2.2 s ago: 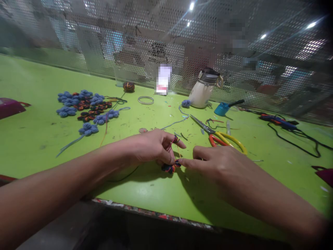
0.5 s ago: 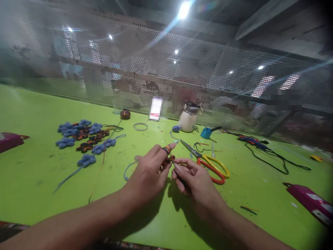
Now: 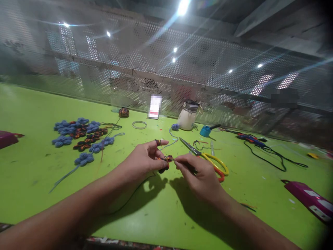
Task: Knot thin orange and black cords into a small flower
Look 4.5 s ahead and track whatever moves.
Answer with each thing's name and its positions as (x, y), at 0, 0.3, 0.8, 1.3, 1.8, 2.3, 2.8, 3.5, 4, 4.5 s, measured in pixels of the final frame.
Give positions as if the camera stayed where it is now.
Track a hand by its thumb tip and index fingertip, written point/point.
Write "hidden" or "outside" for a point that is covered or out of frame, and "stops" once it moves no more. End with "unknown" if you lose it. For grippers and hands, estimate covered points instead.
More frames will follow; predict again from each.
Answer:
orange and black yarn flower: (165, 164) (163, 164) (165, 168) (165, 168) (167, 166) (161, 157) (160, 157) (162, 167) (166, 178) (169, 183)
green-handled crochet hook: (185, 165) (176, 163) (176, 168) (176, 162) (178, 164) (177, 163) (175, 164) (176, 172) (183, 182) (187, 188)
left hand: (171, 164)/(167, 143) (166, 164)/(169, 147) (168, 166)/(169, 160) (169, 166)/(166, 141) (170, 166)/(166, 138) (175, 163)/(163, 134) (174, 165)/(164, 137) (177, 180)/(166, 138) (181, 197)/(174, 145) (180, 199)/(179, 149)
right hand: (178, 164)/(174, 165) (183, 168)/(175, 169) (178, 170)/(176, 176) (179, 167)/(169, 158) (177, 164)/(173, 165) (175, 164)/(173, 166) (174, 165)/(174, 170) (179, 173)/(178, 177) (187, 183)/(186, 188) (193, 186)/(190, 192)

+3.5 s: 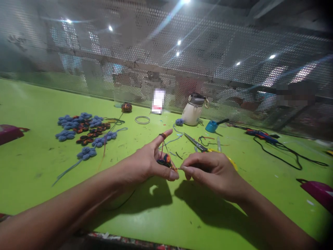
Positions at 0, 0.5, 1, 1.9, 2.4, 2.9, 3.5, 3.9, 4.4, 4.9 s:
orange and black yarn flower: (165, 162) (170, 175) (174, 180) (171, 158) (172, 158) (173, 158) (181, 165) (176, 162) (173, 169) (175, 168)
green-handled crochet hook: (182, 169) (189, 180) (194, 186) (183, 160) (189, 167) (187, 161) (194, 167) (189, 164) (185, 168) (183, 168)
left hand: (182, 177)/(170, 133) (187, 195)/(179, 140) (186, 198)/(184, 144) (182, 170)/(176, 133) (182, 169)/(176, 136) (179, 165)/(177, 145) (181, 170)/(185, 150) (175, 170)/(182, 144) (172, 175)/(182, 152) (174, 173)/(179, 146)
right hand: (185, 170)/(183, 174) (194, 180)/(193, 186) (200, 184)/(197, 191) (180, 163)/(182, 168) (182, 169)/(180, 174) (181, 165)/(180, 167) (195, 175)/(190, 172) (183, 171)/(184, 171) (180, 176)/(181, 177) (182, 169)/(182, 174)

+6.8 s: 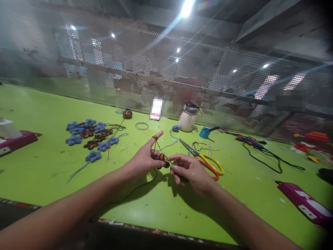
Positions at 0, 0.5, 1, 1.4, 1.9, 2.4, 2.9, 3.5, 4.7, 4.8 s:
orange and black yarn flower: (163, 160) (160, 159) (161, 161) (159, 158) (161, 159) (157, 160) (158, 163) (159, 160) (159, 152) (159, 152)
green-handled crochet hook: (180, 174) (173, 164) (174, 164) (172, 166) (173, 164) (181, 164) (185, 166) (176, 163) (185, 160) (181, 160)
left hand: (168, 164)/(161, 133) (165, 163)/(158, 132) (168, 162)/(155, 132) (163, 161)/(159, 132) (169, 159)/(163, 139) (164, 163)/(163, 136) (163, 165)/(166, 139) (165, 166)/(173, 150) (164, 152)/(165, 133) (164, 154)/(168, 136)
right hand: (171, 166)/(168, 161) (167, 165)/(169, 168) (168, 164)/(167, 166) (166, 163)/(167, 166) (169, 163)/(169, 169) (176, 165)/(173, 166) (179, 167)/(175, 169) (174, 165)/(174, 168) (180, 161)/(178, 162) (178, 162)/(177, 165)

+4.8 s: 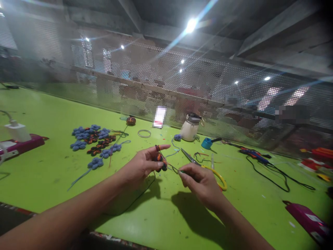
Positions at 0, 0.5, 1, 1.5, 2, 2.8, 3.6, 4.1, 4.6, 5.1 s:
orange and black yarn flower: (161, 163) (166, 169) (162, 165) (163, 170) (167, 172) (165, 175) stops
green-handled crochet hook: (183, 173) (182, 184) (183, 172) (177, 175) (181, 182) (180, 172) (184, 183) (181, 172) (180, 174) (186, 175)
left hand: (166, 166)/(170, 147) (170, 171)/(178, 151) (165, 166)/(171, 146) (169, 175)/(179, 156) (169, 173)/(175, 150) (169, 180)/(173, 152) (171, 177)/(170, 147) (170, 176)/(170, 148) (170, 178)/(165, 143) (168, 172)/(167, 147)
right hand: (180, 175)/(179, 178) (176, 171)/(176, 176) (179, 173)/(178, 175) (174, 174)/(176, 179) (178, 172)/(177, 176) (179, 173)/(178, 177) (179, 171)/(179, 175) (180, 172)/(174, 163) (176, 177)/(170, 169) (182, 177)/(174, 170)

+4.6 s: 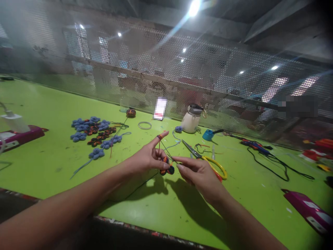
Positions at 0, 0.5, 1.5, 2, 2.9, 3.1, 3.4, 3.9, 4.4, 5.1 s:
orange and black yarn flower: (166, 167) (166, 165) (166, 166) (166, 166) (164, 160) (166, 159) (169, 162) (166, 162) (165, 164) (164, 159)
green-handled crochet hook: (181, 164) (187, 165) (190, 170) (189, 171) (184, 165) (184, 171) (185, 170) (186, 164) (184, 168) (184, 167)
left hand: (171, 168)/(166, 134) (169, 162)/(168, 138) (172, 165)/(172, 138) (171, 166)/(172, 140) (165, 163)/(174, 138) (168, 161)/(176, 139) (172, 159)/(169, 140) (170, 162)/(171, 139) (171, 166)/(174, 142) (167, 158)/(175, 142)
right hand: (177, 167)/(171, 159) (183, 167)/(175, 160) (186, 169)/(174, 166) (187, 171)/(173, 166) (178, 167)/(171, 161) (179, 159)/(174, 152) (180, 160)/(177, 153) (186, 167)/(175, 161) (186, 170)/(172, 166) (179, 168)/(170, 160)

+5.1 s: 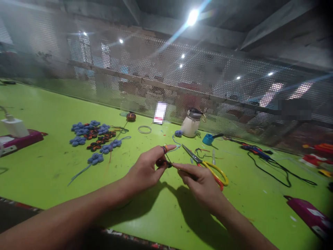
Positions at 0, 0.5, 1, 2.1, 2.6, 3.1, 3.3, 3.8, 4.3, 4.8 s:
orange and black yarn flower: (164, 164) (170, 167) (166, 162) (168, 167) (166, 169) (171, 167) (172, 170) (169, 169) stops
green-handled crochet hook: (185, 173) (182, 171) (181, 168) (182, 167) (180, 169) (184, 177) (184, 178) (182, 169) (182, 169) (193, 170)
left hand: (167, 164)/(176, 147) (175, 166)/(170, 141) (169, 159)/(168, 142) (172, 164)/(172, 154) (175, 167)/(173, 160) (175, 161)/(171, 153) (175, 163)/(167, 140) (172, 164)/(172, 148) (173, 166)/(168, 141) (172, 163)/(169, 142)
right hand: (179, 173)/(171, 166) (178, 169)/(174, 166) (187, 174)/(173, 163) (181, 169)/(175, 162) (179, 170)/(172, 164) (180, 166)/(176, 160) (179, 167)/(176, 161) (179, 169)/(174, 163) (178, 169)/(174, 165) (185, 169)/(179, 163)

